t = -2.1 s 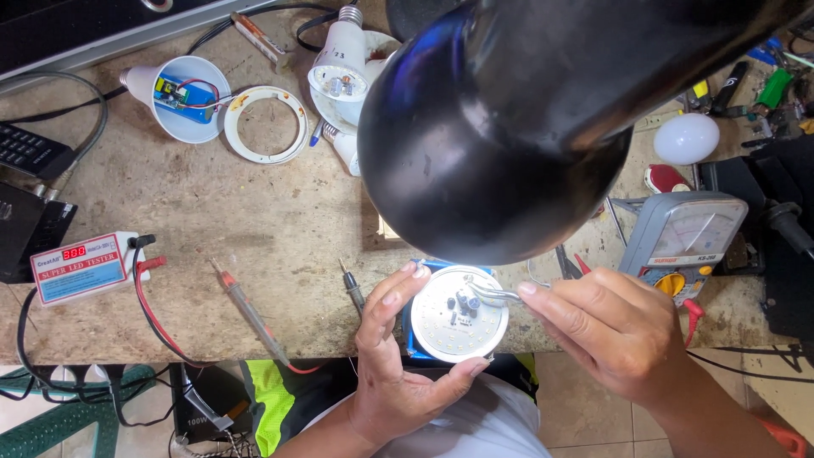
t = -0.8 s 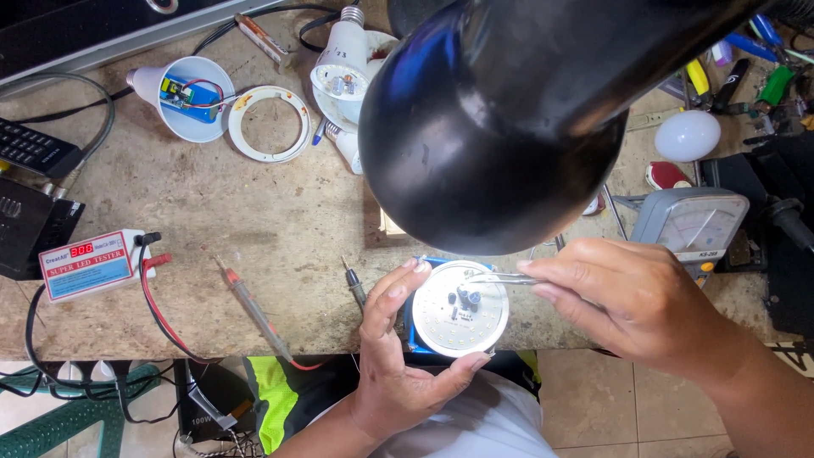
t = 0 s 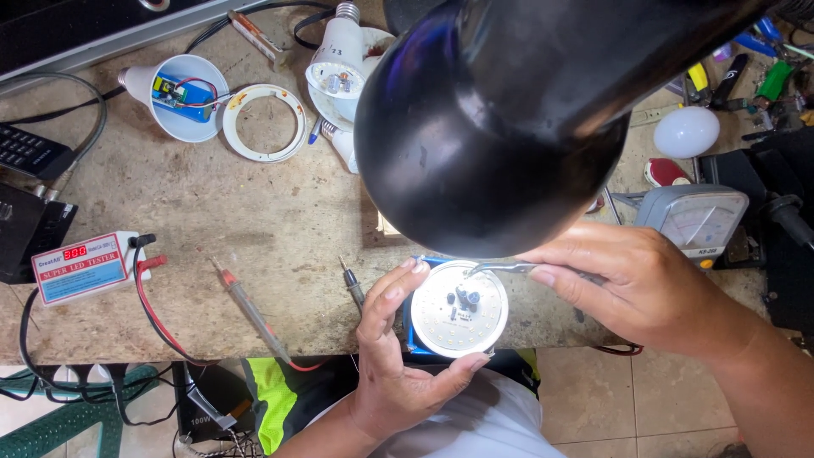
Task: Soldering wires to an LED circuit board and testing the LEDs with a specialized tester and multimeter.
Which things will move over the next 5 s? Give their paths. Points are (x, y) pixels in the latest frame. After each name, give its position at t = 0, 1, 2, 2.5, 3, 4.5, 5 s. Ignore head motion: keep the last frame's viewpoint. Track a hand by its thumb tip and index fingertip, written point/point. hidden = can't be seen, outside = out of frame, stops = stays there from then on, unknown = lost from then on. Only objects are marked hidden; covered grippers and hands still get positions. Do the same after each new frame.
curved metal tweezers: (524, 268) (524, 268) (525, 269) (525, 270) (511, 287) (511, 282) (527, 278)
right hand: (541, 276)/(521, 257) (537, 278)/(514, 261) (538, 279)/(512, 258) (541, 281)/(516, 258) (560, 293)/(526, 281) (544, 289)/(528, 271) (547, 289)/(527, 265)

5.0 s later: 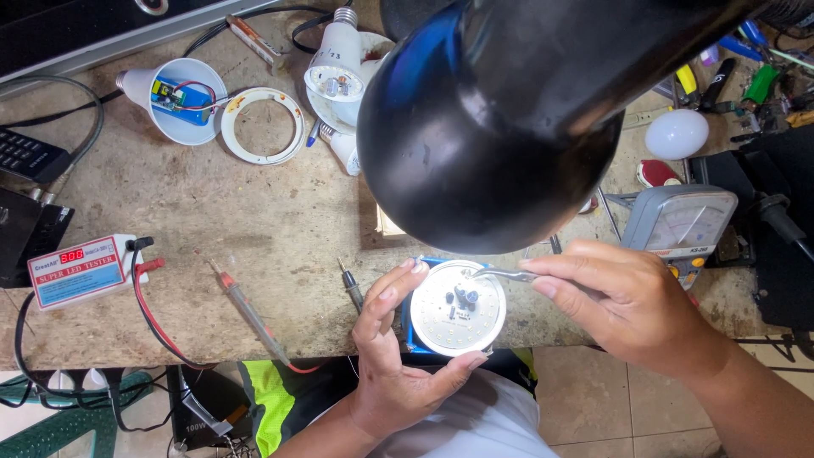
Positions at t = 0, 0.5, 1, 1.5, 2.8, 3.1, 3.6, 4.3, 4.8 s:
curved metal tweezers: (524, 276) (523, 275) (521, 274) (522, 276) (513, 287) stops
right hand: (544, 286)/(524, 263) (540, 283)/(521, 265) (538, 282)/(519, 263) (541, 285)/(522, 265) (533, 299)/(525, 275) (531, 300)/(525, 277) (531, 302)/(523, 281) stops

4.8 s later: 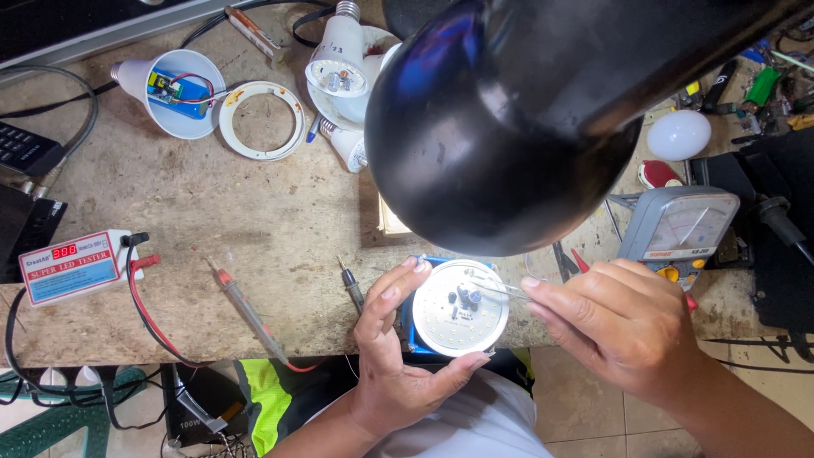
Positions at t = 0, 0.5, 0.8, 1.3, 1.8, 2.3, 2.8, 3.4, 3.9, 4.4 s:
curved metal tweezers: (514, 290) (513, 289) (513, 289) (514, 287) (512, 286) (512, 285) (513, 284) (550, 280) (527, 282) (529, 283)
left hand: (481, 355)/(394, 293) (481, 356)/(395, 292) (482, 355)/(396, 292) (480, 357)/(393, 292) (481, 356)/(394, 292) (480, 356)/(395, 293) (480, 357)/(396, 293) (484, 357)/(398, 302) (466, 384)/(380, 330) (316, 426)/(304, 448)
right hand: (535, 306)/(530, 287) (533, 303)/(530, 284) (533, 303)/(530, 284) (534, 302)/(529, 282) (533, 301)/(528, 281) (534, 297)/(527, 278) (533, 298)/(527, 277) (551, 299)/(553, 273) (527, 294)/(531, 271) (529, 295)/(534, 273)

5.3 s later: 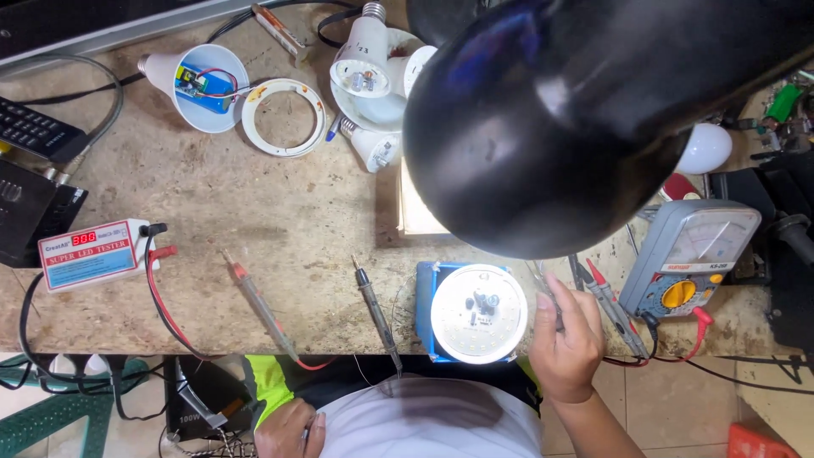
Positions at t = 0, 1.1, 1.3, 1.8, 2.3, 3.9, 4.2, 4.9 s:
curved metal tweezers: (546, 290) (543, 282) (539, 280) (537, 283) (538, 280) (527, 292) stops
left hand: (320, 413)/(310, 427) (307, 416)/(299, 427) (309, 416)/(300, 426) (316, 410)/(306, 428) (314, 417)/(304, 430) (360, 408)/(355, 411) unknown
right hand: (543, 299)/(550, 276) (521, 299)/(546, 272) (535, 294)/(542, 273) (536, 293)/(543, 272) (539, 291)/(546, 269) (728, 373)/(732, 359) outside outside

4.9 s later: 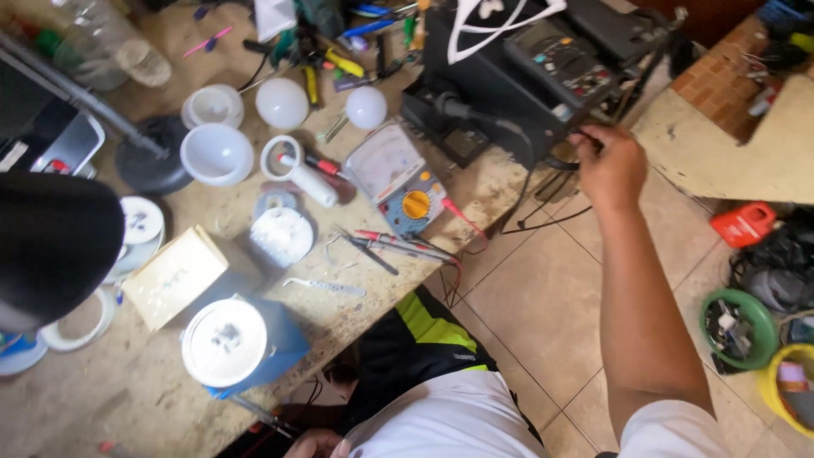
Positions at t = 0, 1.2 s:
left hand: (348, 439)/(343, 445) (245, 421)/(235, 422)
right hand: (582, 139)/(577, 131) (364, 295)/(360, 287)

